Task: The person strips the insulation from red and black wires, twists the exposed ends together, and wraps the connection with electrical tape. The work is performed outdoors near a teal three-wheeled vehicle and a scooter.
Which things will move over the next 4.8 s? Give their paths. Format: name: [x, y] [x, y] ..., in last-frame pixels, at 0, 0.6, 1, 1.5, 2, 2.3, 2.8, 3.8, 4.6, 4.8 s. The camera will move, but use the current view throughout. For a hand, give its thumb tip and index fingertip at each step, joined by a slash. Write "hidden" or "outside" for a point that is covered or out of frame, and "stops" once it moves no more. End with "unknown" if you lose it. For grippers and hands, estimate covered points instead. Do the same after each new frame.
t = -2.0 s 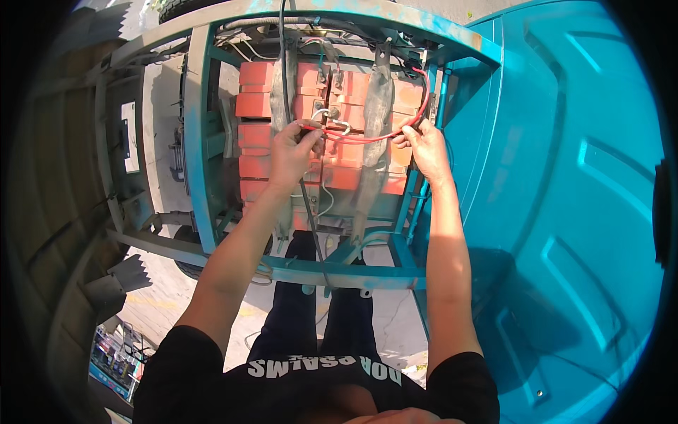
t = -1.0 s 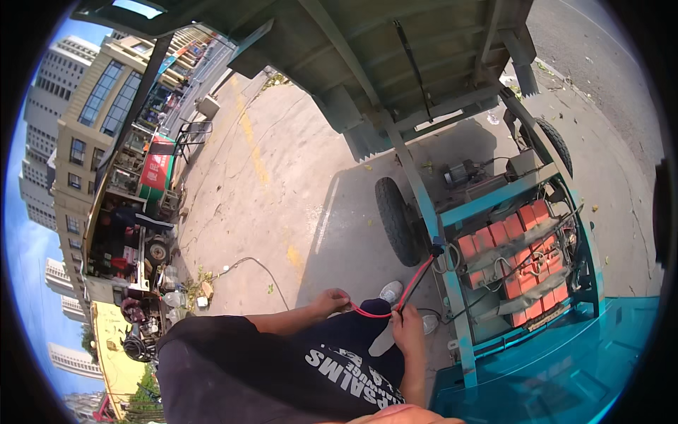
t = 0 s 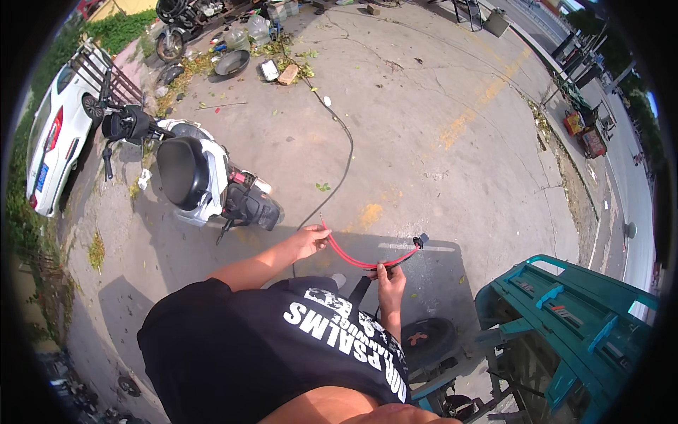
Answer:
red and black wires with connector: [376, 266] [408, 168] [390, 81] [373, 17] outside outside outside outside outside outside
left hand: [329, 231]/[329, 231] [363, 155]/[364, 158] [342, 86]/[343, 86] [341, 23]/[343, 23] outside outside outside outside outside outside
right hand: [381, 265]/[380, 263] [412, 159]/[410, 162] [393, 71]/[391, 74] [378, 10]/[376, 11] outside outside outside outside outside outside

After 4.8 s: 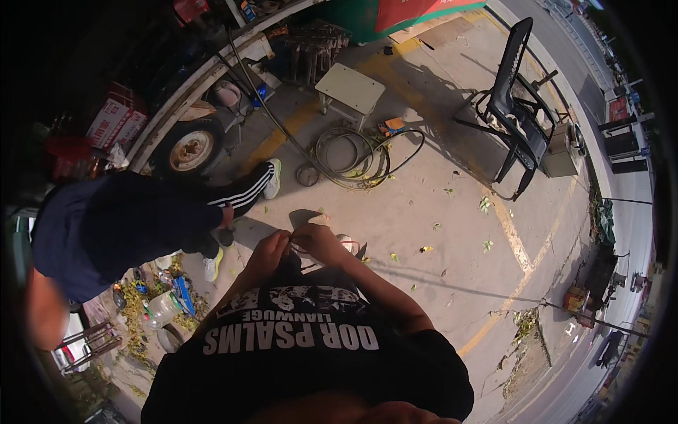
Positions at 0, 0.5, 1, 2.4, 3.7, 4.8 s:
red and black wires with connector: [293, 245] [295, 199] [199, 139] [164, 105] [138, 126] [135, 120]
left hand: [286, 237]/[291, 239] [290, 193]/[295, 194] [193, 137]/[199, 139] [153, 113]/[157, 112] [139, 118]/[140, 119] [135, 114]/[137, 117]
right hand: [299, 240]/[296, 236] [294, 187]/[297, 189] [200, 132]/[202, 134] [219, 71]/[218, 70] [156, 102]/[149, 109] [140, 102]/[145, 113]

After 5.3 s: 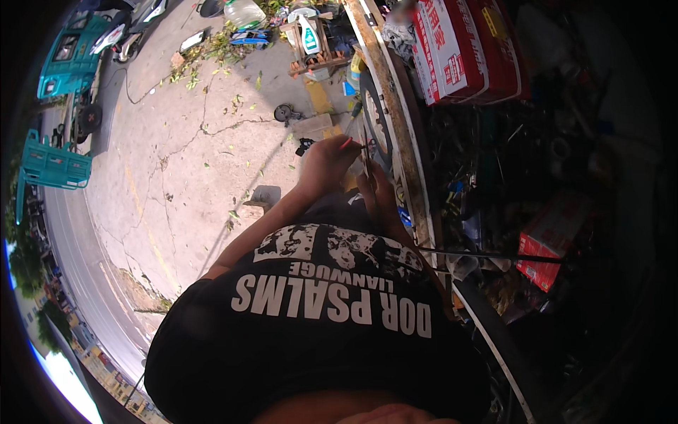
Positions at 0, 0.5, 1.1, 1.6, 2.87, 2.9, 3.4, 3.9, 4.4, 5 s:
red and black wires with connector: [346, 145] [326, 155] [331, 135] [336, 136] [328, 127] [328, 127] [335, 136] [335, 139] [341, 162] [342, 159]
large metal scissors: [368, 161] [380, 166] [372, 130] [377, 143] [362, 142] stops
left hand: [355, 152]/[353, 151] [338, 144]/[338, 148] [344, 142]/[348, 142] [344, 123]/[345, 133] [341, 132]/[345, 130] [341, 131]/[345, 130] [343, 131]/[347, 131] [342, 130]/[347, 131] [340, 133]/[343, 135] [338, 130]/[342, 134]
right hand: [358, 176]/[362, 161] [374, 165]/[373, 165] [353, 139]/[360, 120] [361, 155]/[375, 140] [354, 161]/[369, 140] [354, 161]/[369, 139] [355, 159]/[369, 136] [354, 162]/[369, 137] [356, 162]/[368, 138] [356, 157]/[368, 130]

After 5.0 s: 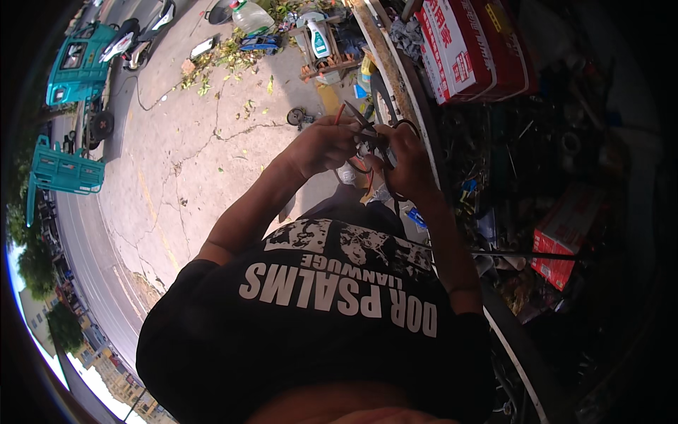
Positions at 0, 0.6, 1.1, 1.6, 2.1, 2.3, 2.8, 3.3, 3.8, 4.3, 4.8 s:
red and black wires with connector: [356, 157] [347, 155] [361, 145] [356, 141] [352, 150] [353, 151] [351, 151] [360, 129] [357, 156] [362, 152] [365, 148]
large metal scissors: [379, 141] [373, 146] [392, 140] [381, 145] [376, 145] [377, 148] [406, 140] [397, 111] [399, 112] [396, 127] [398, 153]
left hand: [351, 128]/[355, 132] [351, 115]/[357, 128] [355, 120]/[359, 134] [362, 118]/[363, 131] [358, 121]/[362, 136] [358, 122]/[363, 137] [349, 126]/[355, 138] [359, 131]/[362, 122] [356, 135]/[357, 132] [369, 137]/[374, 147] [372, 125]/[375, 131]
right hand: [370, 156]/[381, 129] [357, 163]/[361, 151] [377, 151]/[380, 137] [372, 161]/[379, 136] [365, 170]/[366, 152] [367, 170]/[365, 155] [401, 153]/[393, 139] [365, 135]/[383, 107] [368, 128]/[387, 111] [374, 139]/[394, 124] [381, 171]/[397, 153]

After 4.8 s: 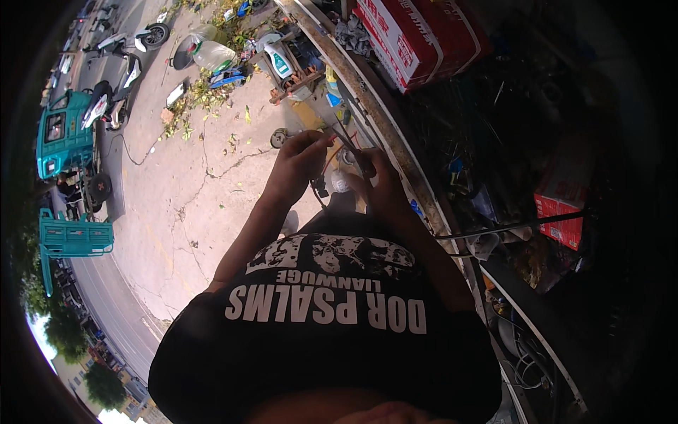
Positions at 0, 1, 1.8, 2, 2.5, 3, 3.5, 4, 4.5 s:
red and black wires with connector: [323, 164] [316, 177] [311, 181] [313, 179] [315, 174] [321, 169] [338, 156] [331, 155] [342, 163]
large metal scissors: [360, 159] [353, 155] [352, 152] [350, 154] [382, 150] hidden hidden hidden hidden
left hand: [323, 140]/[329, 145] [333, 148]/[343, 144] [330, 139]/[340, 138] [329, 129]/[337, 140] [322, 139]/[327, 150] [320, 143]/[326, 150] [327, 142]/[338, 146] [323, 141]/[336, 141] [332, 150]/[338, 148]
right hand: [346, 181]/[359, 158] [346, 176]/[357, 151] [345, 174]/[354, 152] [340, 173]/[341, 161] [398, 141]/[372, 147] [439, 182]/[450, 178] [330, 172]/[335, 164] [334, 158]/[336, 152] [351, 160]/[349, 160]

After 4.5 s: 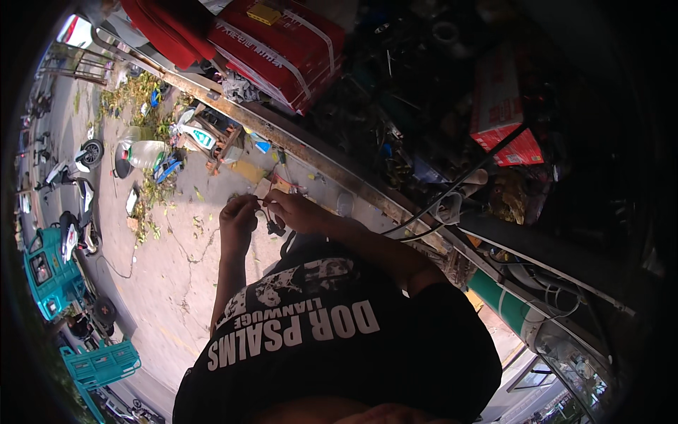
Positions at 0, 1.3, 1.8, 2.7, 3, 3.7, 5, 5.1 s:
red and black wires with connector: [265, 210] [273, 200] [261, 211] [241, 227] [226, 241] [212, 231] stops
left hand: [252, 203]/[256, 198] [267, 207]/[266, 207] [272, 215]/[270, 208] [234, 220]/[236, 217] [217, 232]/[219, 226] [211, 238]/[217, 232] [209, 231]/[217, 230] [209, 232]/[217, 230]
right hand: [268, 204]/[270, 205] [279, 195]/[281, 195] [260, 216]/[265, 212] [233, 208]/[239, 206] [224, 210]/[223, 206] [214, 215]/[211, 215] stops

